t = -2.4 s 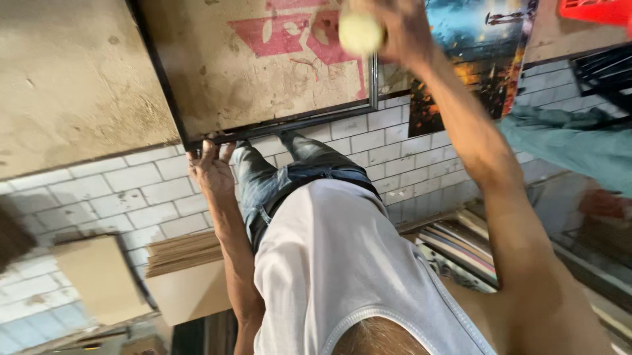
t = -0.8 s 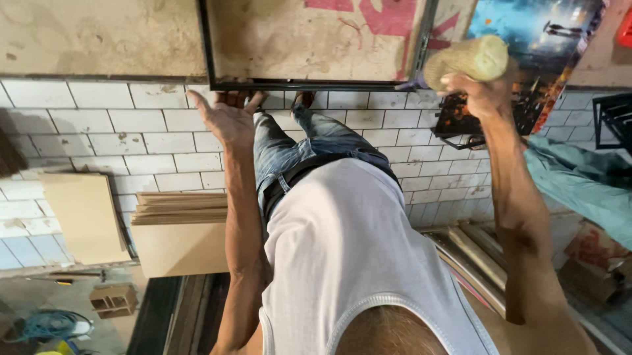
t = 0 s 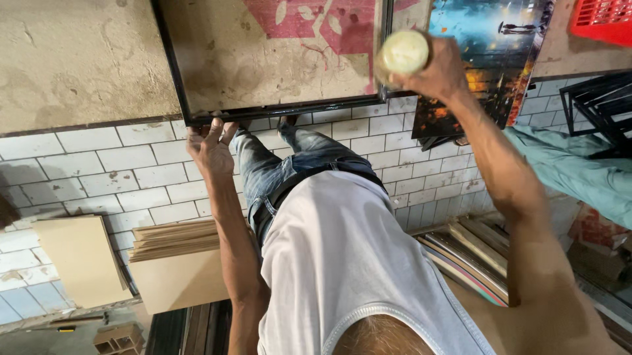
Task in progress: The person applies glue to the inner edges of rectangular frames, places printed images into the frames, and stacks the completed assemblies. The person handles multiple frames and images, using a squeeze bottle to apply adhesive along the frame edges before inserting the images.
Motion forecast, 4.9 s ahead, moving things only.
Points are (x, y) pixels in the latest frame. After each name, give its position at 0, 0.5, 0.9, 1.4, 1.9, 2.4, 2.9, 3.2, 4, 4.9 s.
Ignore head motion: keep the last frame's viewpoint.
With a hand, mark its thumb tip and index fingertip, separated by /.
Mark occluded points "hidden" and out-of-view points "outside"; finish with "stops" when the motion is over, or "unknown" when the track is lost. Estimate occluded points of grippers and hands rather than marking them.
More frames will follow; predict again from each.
yellow glue squeeze bottle with purple nozzle: (402, 56) (420, 39) (435, 24) outside stops
black rectangular frame: (276, 30) (274, 24) (275, 15) (266, 13) stops
print of a rainy night scene with orange lamps: (481, 57) (481, 57) (481, 57) (481, 57) (481, 57) (481, 57) (481, 57) (481, 57) (465, 50) (463, 106)
left hand: (217, 120)/(206, 111) (220, 120)/(204, 108) (212, 114)/(201, 105) (193, 106)/(195, 103) outside outside (110, 37)/(113, 33) (281, 80)/(283, 72) (389, 121)/(384, 117) (312, 94)/(313, 63)

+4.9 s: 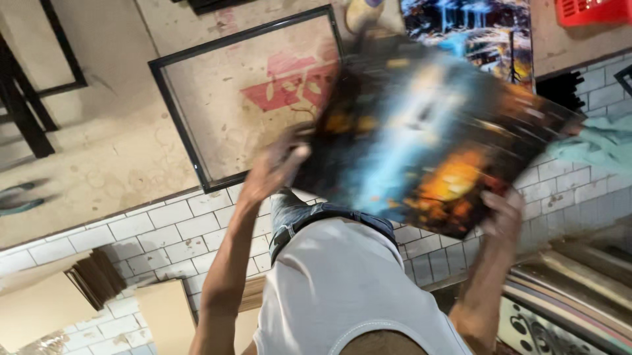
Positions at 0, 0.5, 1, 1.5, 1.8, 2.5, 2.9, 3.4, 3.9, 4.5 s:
print of a rainy night scene with orange lamps: (430, 133) (254, 115) (257, 100) (260, 98) (270, 97) (271, 93) (267, 98) (271, 110) stops
left hand: (306, 151)/(304, 127) (204, 168)/(184, 148) (209, 149)/(185, 134) (208, 152)/(189, 139) (226, 162)/(201, 151) (232, 155)/(204, 145) (167, 48)/(168, 43) (183, 68)/(181, 59) (185, 74)/(179, 61) (201, 103)/(167, 73)
right hand: (486, 198)/(493, 169) (350, 106)/(357, 80) (350, 94)/(355, 69) (358, 104)/(363, 81) (377, 138)/(381, 131) (378, 131)/(379, 123) (381, 134)/(379, 131) (379, 147)/(375, 133) (378, 146)/(379, 133) (364, 102)/(363, 72)

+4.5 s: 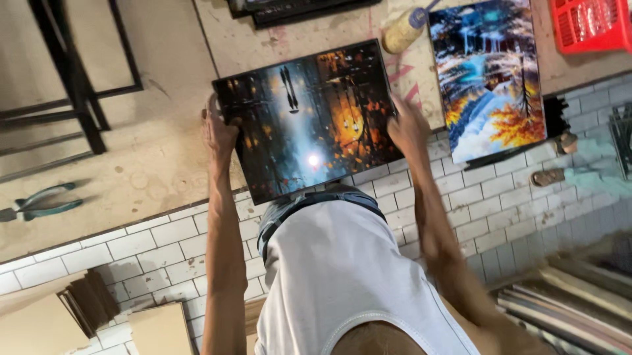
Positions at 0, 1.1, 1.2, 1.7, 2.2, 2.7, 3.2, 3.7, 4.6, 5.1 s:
black rectangular frame: (310, 120) (313, 119) (311, 118) (298, 121) (274, 126) outside outside outside stops
print of a rainy night scene with orange lamps: (310, 120) (314, 120) (312, 119) (300, 121) (274, 126) outside outside outside stops
black rectangular frame: hidden hidden hidden hidden outside outside outside outside outside (207, 149)
left hand: (239, 114)/(213, 85) (258, 193)/(256, 193) (256, 194)/(251, 195) (251, 195)/(245, 187) (225, 217)/(218, 206) (175, 7)/(162, 27) outside outside (65, 104)/(25, 96) (174, 284)/(173, 274)
right hand: (391, 117)/(392, 90) (395, 156)/(400, 160) (395, 155)/(398, 157) (396, 148)/(395, 148) (387, 153)/(381, 144) outside outside outside (430, 120)/(425, 114) (431, 58)/(390, 67)

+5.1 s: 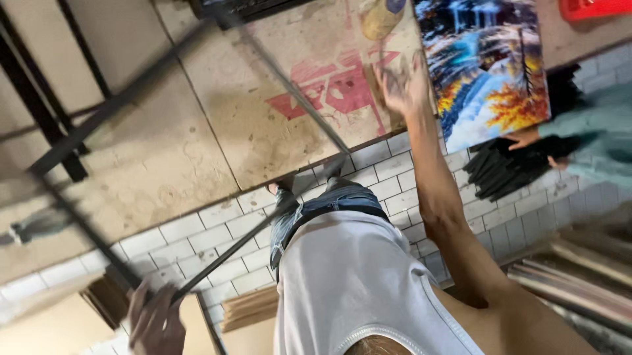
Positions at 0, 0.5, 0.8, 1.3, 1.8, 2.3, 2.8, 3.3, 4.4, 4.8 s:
yellow glue squeeze bottle with purple nozzle: (381, 18) (410, 14) (434, 11) (236, 159) (229, 169) (232, 170) (232, 154) (199, 90) (358, 19) (327, 81)
black rectangular frame: (190, 163) (269, 122) (266, 109) (262, 120) (259, 126) (257, 125) (257, 122) (253, 113) (266, 115) (263, 119)
left hand: (173, 299)/(170, 290) (228, 220)/(235, 211) (235, 207)/(231, 196) (255, 185)/(231, 190) (256, 187)/(230, 182) (258, 185)/(231, 180) (258, 187)/(233, 180) (259, 188)/(237, 179) (243, 197)/(237, 199) (241, 201)/(233, 198)

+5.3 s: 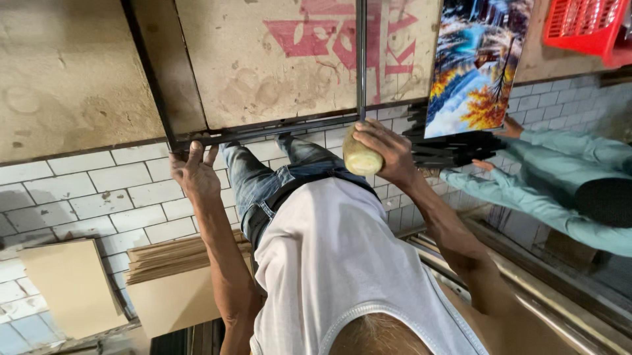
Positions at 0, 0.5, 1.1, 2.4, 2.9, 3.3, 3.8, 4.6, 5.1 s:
yellow glue squeeze bottle with purple nozzle: (362, 151) (373, 124) (201, 110) (421, 14) stops
black rectangular frame: (252, 44) (261, 56) (271, 68) (251, 37) stops
print of a waterfall with an orange autumn tree: (476, 59) (476, 59) (476, 59) (476, 59) (476, 59) (440, 59) (434, 58) (443, 64) (440, 113)
left hand: (196, 145)/(184, 139) (199, 143)/(188, 137) (168, 150)/(192, 129) (216, 141)/(221, 138) (381, 140)/(390, 138) (382, 131)/(391, 127) (387, 132)/(404, 120) (387, 136)/(406, 124) (396, 168)/(406, 158)
right hand: (354, 155)/(357, 133) (360, 134)/(366, 107) (209, 128)/(203, 96) (425, 1)/outside (471, 127)/(477, 123) (476, 131)/(483, 123) (467, 135)/(469, 127) (478, 134)/(484, 133) (430, 160)/(433, 157)

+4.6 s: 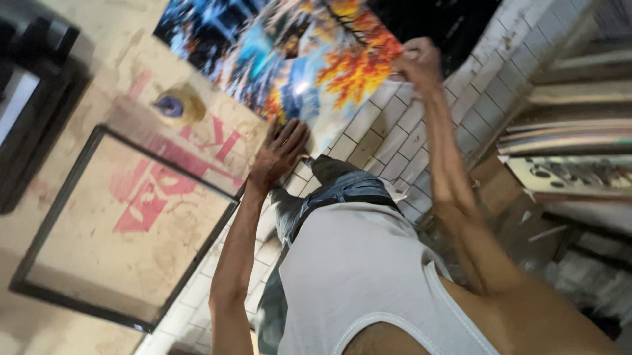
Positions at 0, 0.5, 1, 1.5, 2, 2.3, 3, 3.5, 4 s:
black rectangular frame: (125, 227) (125, 227) (125, 227) (125, 227) (125, 227) (125, 227) (125, 227) (153, 201) (149, 187)
print of a waterfall with an orange autumn tree: (281, 54) (338, 78) (379, 84) (304, 132) (147, 241) (139, 219) (141, 215) (160, 194) (155, 180)
left hand: (306, 154)/(309, 131) (349, 160)/(351, 142) (301, 128)/(278, 107) (234, 231)/(214, 223) (144, 327)/(123, 320) (123, 303)/(102, 296) (121, 302)/(105, 292) (164, 287)/(150, 289) (172, 280)/(163, 284)
right hand: (393, 57)/(401, 47) (382, 115)/(383, 109) (441, 115)/(455, 95) (404, 124)/(405, 84) (206, 175)/(188, 143) (192, 158)/(172, 126) (188, 160)/(170, 129) (247, 162)/(246, 144) (257, 158)/(258, 151)

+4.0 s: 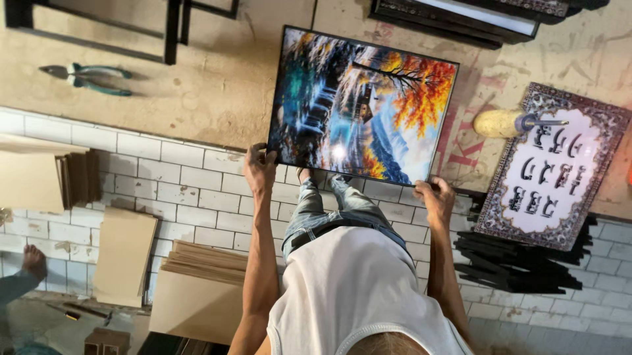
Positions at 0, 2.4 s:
black rectangular frame: (359, 106) outside
print of a waterfall with an orange autumn tree: (359, 106) outside
left hand: (273, 153)/(265, 146) outside

